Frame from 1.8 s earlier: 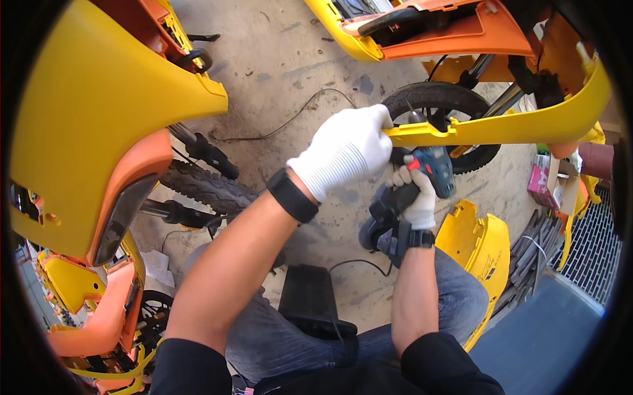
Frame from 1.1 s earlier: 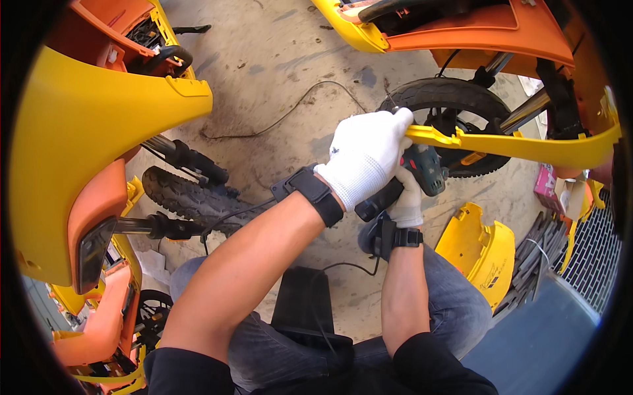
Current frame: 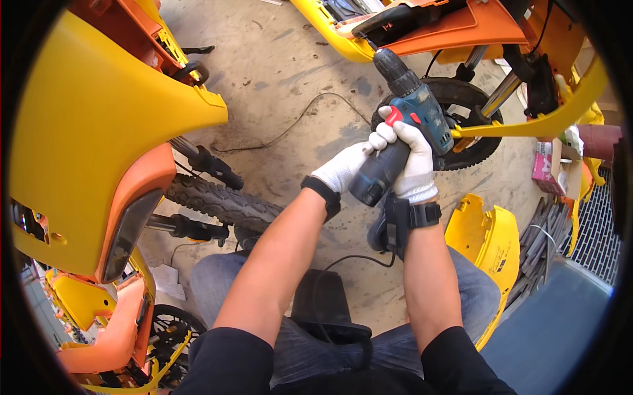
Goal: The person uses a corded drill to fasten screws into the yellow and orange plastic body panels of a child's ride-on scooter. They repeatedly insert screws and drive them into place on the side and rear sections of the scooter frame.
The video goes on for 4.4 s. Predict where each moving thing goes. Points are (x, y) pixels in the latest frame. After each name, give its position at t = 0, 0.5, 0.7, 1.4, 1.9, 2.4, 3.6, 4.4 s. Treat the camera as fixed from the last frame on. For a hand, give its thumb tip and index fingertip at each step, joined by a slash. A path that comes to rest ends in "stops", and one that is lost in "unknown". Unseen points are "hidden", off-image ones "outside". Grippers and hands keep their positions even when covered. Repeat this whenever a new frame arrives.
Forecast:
blue power drill: (413, 117) (396, 113) (391, 106) (378, 102) (369, 101) (369, 100) (369, 99) (385, 95)
handful of small black screws: hidden (296, 166) (299, 172) (292, 151) (289, 151) (286, 152) (273, 152) (279, 156)
left hand: (376, 148)/(379, 141) (304, 142)/(313, 133) (304, 151)/(313, 140) (292, 132)/(299, 120) (288, 132)/(294, 121) (285, 134)/(291, 123) (272, 133)/(278, 121) (277, 138)/(282, 128)
right hand: (400, 122)/(383, 111) (375, 116)/(368, 107) (367, 106)/(362, 99) (353, 98)/(348, 91) (342, 95)/(339, 92) (343, 94)/(340, 97) (344, 87)/(337, 92) (360, 94)/(358, 97)

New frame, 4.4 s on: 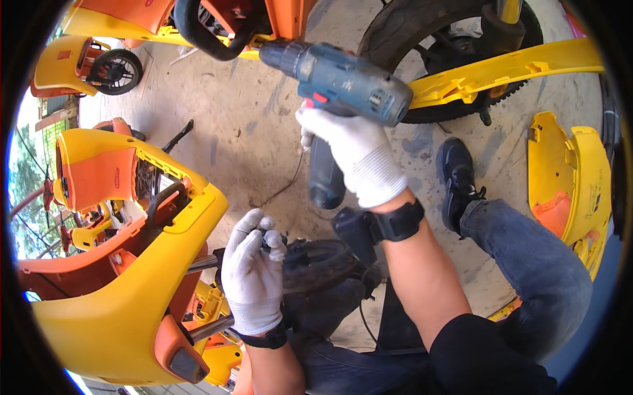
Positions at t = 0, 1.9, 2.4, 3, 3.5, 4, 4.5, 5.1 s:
blue power drill: (341, 84) (363, 109) (347, 108) (324, 108) (336, 108) (340, 109) (367, 117) (371, 114)
handful of small black screws: (266, 246) hidden hidden (255, 74) (256, 79) (261, 80) (254, 89) (254, 96)
left hand: (251, 233)/(255, 211) (260, 48)/(256, 46) (270, 60)/(256, 45) (242, 52)/(253, 50) (263, 67)/(261, 54) (255, 55)/(258, 52) (247, 66)/(257, 58) (247, 68)/(258, 63)
right hand: (305, 114)/(308, 118) (329, 148)/(322, 125) (316, 149)/(305, 128) (301, 147)/(284, 128) (315, 149)/(298, 132) (316, 150)/(304, 134) (331, 167)/(326, 151) (334, 158)/(338, 141)

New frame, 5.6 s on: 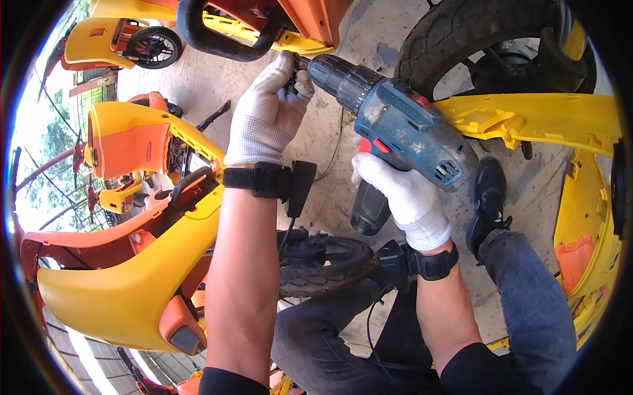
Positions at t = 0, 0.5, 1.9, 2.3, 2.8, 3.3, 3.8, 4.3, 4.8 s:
blue power drill: (398, 125) (401, 128) (370, 112) (370, 109) (372, 109) (368, 112) (366, 111) stops
handful of small black screws: (291, 85) (288, 84) (286, 71) (288, 72) (265, 84) (249, 87) (253, 83) (257, 80) (261, 76)
left hand: (280, 56)/(289, 49) (281, 54)/(292, 53) (287, 40)/(289, 43) (285, 40)/(289, 42) (246, 54)/(264, 55) (224, 44)/(258, 59) (228, 44)/(273, 53) (230, 34)/(265, 57) (235, 37)/(269, 56)
right hand: (356, 175)/(360, 156) (374, 172)/(366, 153) (336, 155)/(324, 132) (335, 150)/(326, 128) (335, 153)/(322, 137) (321, 152)/(314, 133) (320, 144)/(322, 135) (327, 147)/(319, 135) (322, 135)/(330, 126)

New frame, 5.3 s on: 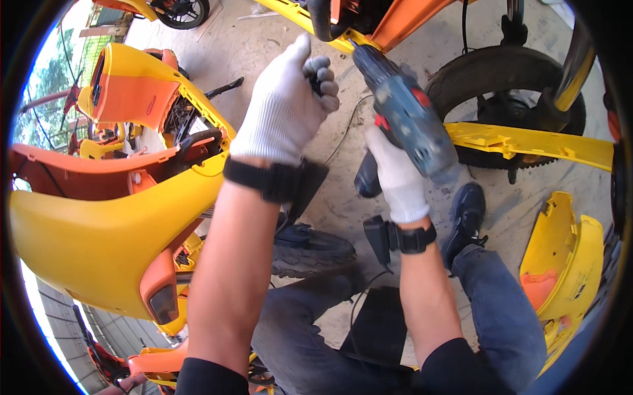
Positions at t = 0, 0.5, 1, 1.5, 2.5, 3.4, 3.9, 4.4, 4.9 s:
blue power drill: (407, 115) (444, 160) (438, 303) (437, 281) (360, 302) (349, 278) (359, 236) (353, 134) (335, 107)
handful of small black screws: (315, 83) (328, 207) (279, 225) (275, 223) hidden hidden hidden hidden hidden
left hand: (309, 47)/(327, 64) (314, 189)/(340, 162) (260, 192)/(285, 183) (252, 181)/(278, 184) (272, 173)/(289, 188) (276, 217)/(304, 207) (247, 194)/(265, 176) (231, 207)/(249, 190) (229, 206)/(247, 193)
right hand: (369, 130)/(376, 122) (399, 204)/(405, 179) (383, 330)/(398, 300) (390, 317)/(401, 286) (394, 307)/(372, 276) (375, 294)/(367, 269) (376, 257)/(373, 228) (349, 164)/(366, 148) (335, 131)/(351, 125)

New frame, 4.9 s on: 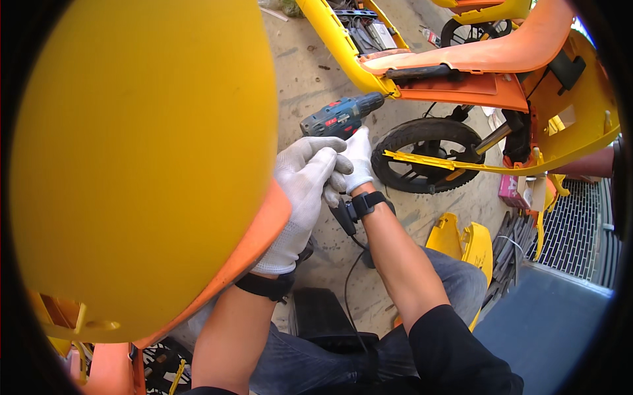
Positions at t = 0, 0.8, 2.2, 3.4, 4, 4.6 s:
blue power drill: (339, 116) (343, 109) (332, 150) (453, 263) (448, 257) (445, 253)
handful of small black screws: hidden hidden (319, 159) (352, 217) (356, 217) (359, 217)
left hand: (332, 149)/(343, 144) (327, 149)/(337, 145) (328, 157)/(336, 140) (365, 202)/(373, 192) (380, 199)/(382, 200) (375, 192)/(373, 196)
right hand: (334, 132)/(342, 133) (328, 127)/(350, 119) (337, 174)/(350, 157) (428, 289)/(424, 267) (427, 282)/(422, 263) (425, 278)/(419, 256)

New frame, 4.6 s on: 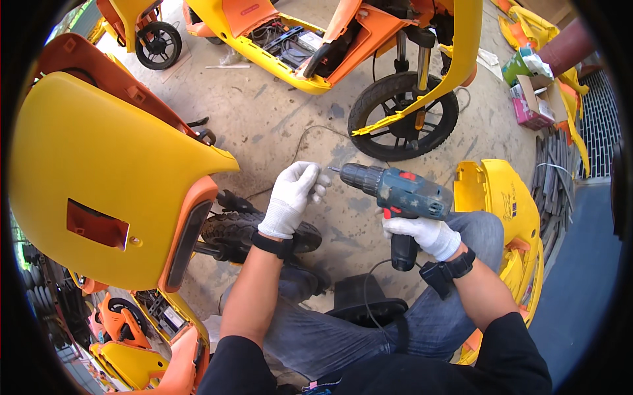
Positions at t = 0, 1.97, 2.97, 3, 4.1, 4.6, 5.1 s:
blue power drill: (405, 196) (400, 196) (406, 186) (407, 186) (450, 192) (440, 175) (515, 195)
handful of small black screws: (313, 191) hidden (300, 185) (299, 187) hidden hidden hidden
black stool: (363, 299) (363, 299) (363, 299) (363, 299) (329, 314) (352, 295) (374, 276)
left hand: (315, 167)/(320, 171) (318, 169)/(317, 179) (297, 163)/(310, 170) (298, 165)/(311, 171) (361, 311)/(356, 298) (358, 319)/(360, 308) (378, 312)/(371, 304)
right hand: (388, 224)/(381, 207) (386, 227)/(377, 217) (396, 221)/(380, 210) (397, 219)/(380, 209) (445, 234)/(422, 220) (445, 210)/(426, 192) (525, 198)/(510, 209)

